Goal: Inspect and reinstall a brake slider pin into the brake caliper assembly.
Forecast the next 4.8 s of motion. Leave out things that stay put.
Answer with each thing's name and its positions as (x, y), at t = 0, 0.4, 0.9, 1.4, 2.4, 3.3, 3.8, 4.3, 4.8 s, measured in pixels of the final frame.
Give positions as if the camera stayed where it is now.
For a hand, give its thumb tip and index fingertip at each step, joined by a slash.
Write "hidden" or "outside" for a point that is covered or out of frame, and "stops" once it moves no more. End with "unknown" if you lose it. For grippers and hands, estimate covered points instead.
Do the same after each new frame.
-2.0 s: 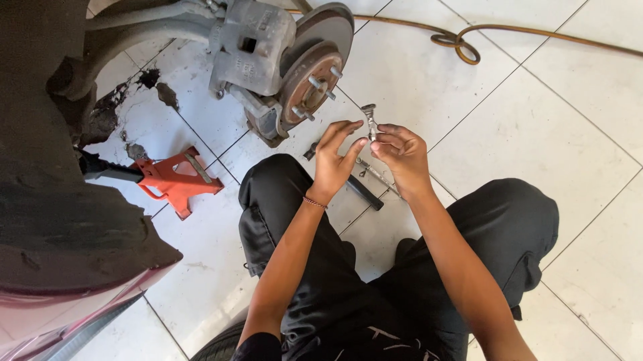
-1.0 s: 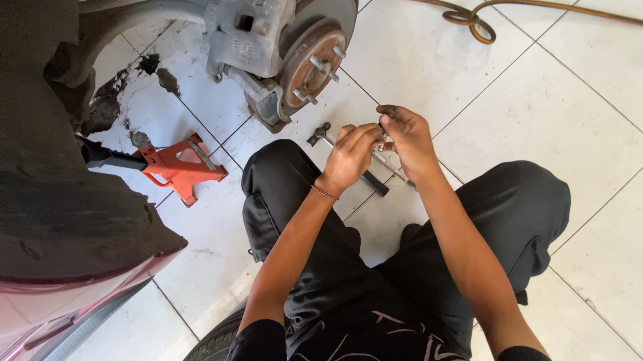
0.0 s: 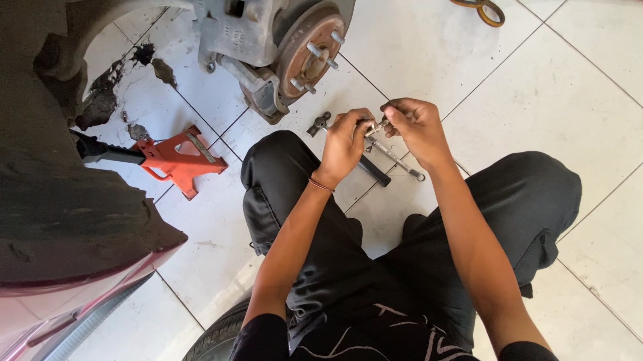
metal brake slider pin: (378, 126) (377, 130) (382, 123) (380, 123) (380, 127) (363, 126) (369, 131) (360, 114) (357, 120)
left hand: (369, 123)/(370, 117) (365, 115)/(367, 117) (342, 100)/(370, 108) (372, 125)/(368, 116) (375, 126)/(373, 123) (357, 116)/(360, 113) (366, 121)/(369, 117) (349, 103)/(343, 106) (331, 96)/(323, 99)
right hand: (388, 108)/(383, 113) (384, 124)/(381, 119) (393, 121)/(391, 111) (386, 114)/(385, 92) (384, 102)/(374, 105) (365, 127)/(369, 108) (382, 109)/(375, 139) (365, 124)/(364, 144) (366, 124)/(367, 145)

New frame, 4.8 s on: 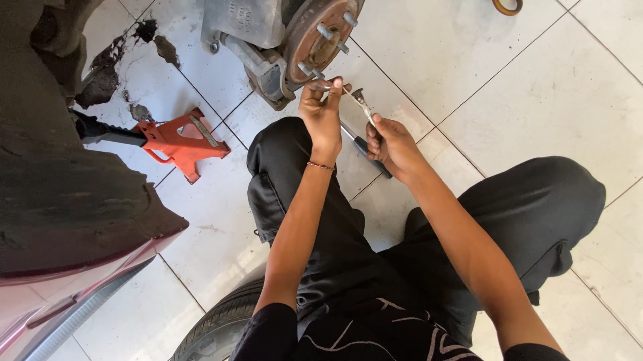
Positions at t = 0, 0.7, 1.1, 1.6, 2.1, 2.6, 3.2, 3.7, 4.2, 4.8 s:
metal brake slider pin: (366, 108) (381, 95) (375, 98) (370, 112) (394, 95) (385, 95) (383, 91) (380, 92) (371, 99) (376, 101)
left hand: (339, 82)/(331, 85) (376, 102)/(367, 79) (369, 100)/(359, 77) (339, 81)/(338, 78) (362, 93)/(362, 79) (368, 95)/(363, 86) (375, 103)/(369, 98) (372, 106)/(369, 94) (364, 106)/(365, 98) (358, 93)/(361, 78)
right hand: (376, 113)/(375, 135) (387, 106)/(382, 127) (379, 111)/(375, 130) (377, 125)/(370, 142) (406, 104)/(396, 128) (388, 113)/(383, 128) (384, 112)/(388, 124) (382, 111)/(387, 120) (376, 117)/(384, 122) (380, 111)/(391, 113)

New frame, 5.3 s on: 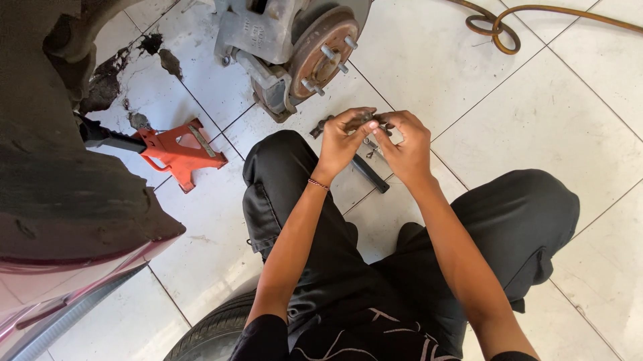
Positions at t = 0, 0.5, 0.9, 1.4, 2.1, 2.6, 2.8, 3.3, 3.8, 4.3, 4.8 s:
metal brake slider pin: (373, 120) (372, 118) (372, 114) (365, 107) (365, 115) (365, 119) (365, 119) (365, 119) (364, 117) (364, 115) (371, 109)
left hand: (374, 123)/(374, 111) (377, 125)/(372, 110) (371, 129)/(368, 111) (356, 115)/(354, 100) (357, 117)/(357, 105) (359, 119)/(358, 107) (360, 119)/(359, 107) (362, 119)/(361, 108) (360, 117)/(358, 106) (357, 117)/(356, 105) (358, 116)/(359, 100)
right hand: (373, 128)/(380, 118) (384, 119)/(385, 116) (426, 99)/(426, 96) (404, 108)/(405, 89) (462, 114)/(461, 116) (470, 101)/(466, 112) (475, 97)/(465, 111) (474, 95)/(458, 112) (464, 101)/(455, 107) (456, 98)/(445, 106) (412, 107)/(408, 111)

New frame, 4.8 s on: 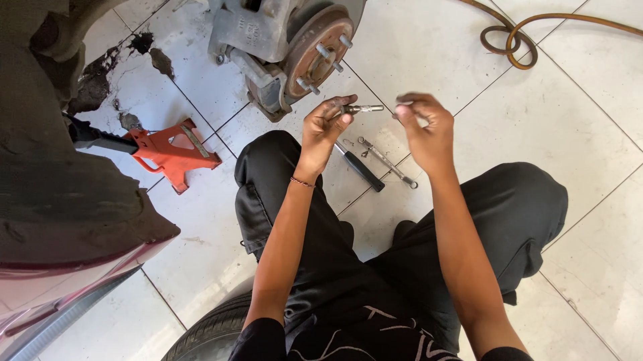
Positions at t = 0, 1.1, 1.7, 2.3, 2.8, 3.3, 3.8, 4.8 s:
metal brake slider pin: (362, 108) (360, 108) (360, 109) (374, 95) (361, 149) hidden hidden hidden
left hand: (349, 116)/(350, 100) (356, 114)/(359, 115) (353, 113)/(352, 113) (342, 106)/(350, 106) (330, 117)/(331, 130) (391, 170)/(376, 149) (237, 101)/(232, 88) (257, 84)/(271, 76)
right hand: (401, 106)/(398, 111) (365, 121)/(363, 121) (372, 117)/(363, 126) (385, 108)/(381, 109) (355, 147)/(358, 140) (392, 123)/(370, 122) (364, 149)/(338, 148) (365, 155)/(353, 152)

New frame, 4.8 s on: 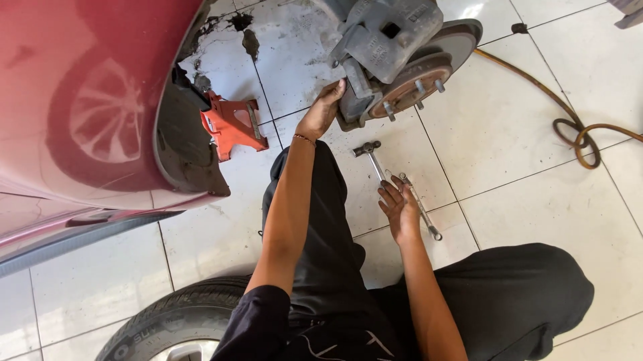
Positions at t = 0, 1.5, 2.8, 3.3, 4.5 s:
dark grey brake pad: (354, 103) (354, 103) (367, 94) (373, 99) (363, 100)
left hand: (341, 80)/(349, 79) (350, 66)/(360, 66) (384, 94)/(355, 86) (388, 99)/(362, 97) (364, 108)/(352, 107)
right hand: (407, 183)/(392, 176) (406, 185)/(397, 177) (398, 180)/(396, 173) stops

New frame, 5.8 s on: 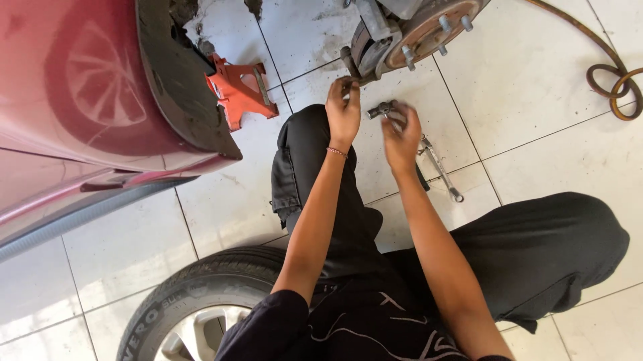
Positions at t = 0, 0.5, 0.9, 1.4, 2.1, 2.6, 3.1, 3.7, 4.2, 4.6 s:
dark grey brake pad: (369, 58) (367, 59) (365, 60) (365, 61) (362, 58) (362, 59) (359, 55) (348, 76) (270, 106) hidden
left hand: (355, 84)/(351, 80) (379, 79)/(354, 80) (375, 75)/(353, 74) (375, 77)/(352, 77) (373, 69)/(346, 63) (373, 71)/(346, 66) (367, 57)/(354, 48) (343, 82)/(333, 73) (272, 100)/(266, 100) (293, 181)/(290, 176)
right hand: (384, 120)/(395, 101) (405, 101)/(419, 77) (444, 108)/(448, 93) (443, 110)/(446, 99) (432, 117)/(436, 105) (427, 115)/(429, 105) (396, 107)/(396, 97) (414, 103)/(414, 93) (408, 110)/(407, 99) (403, 117)/(402, 106)

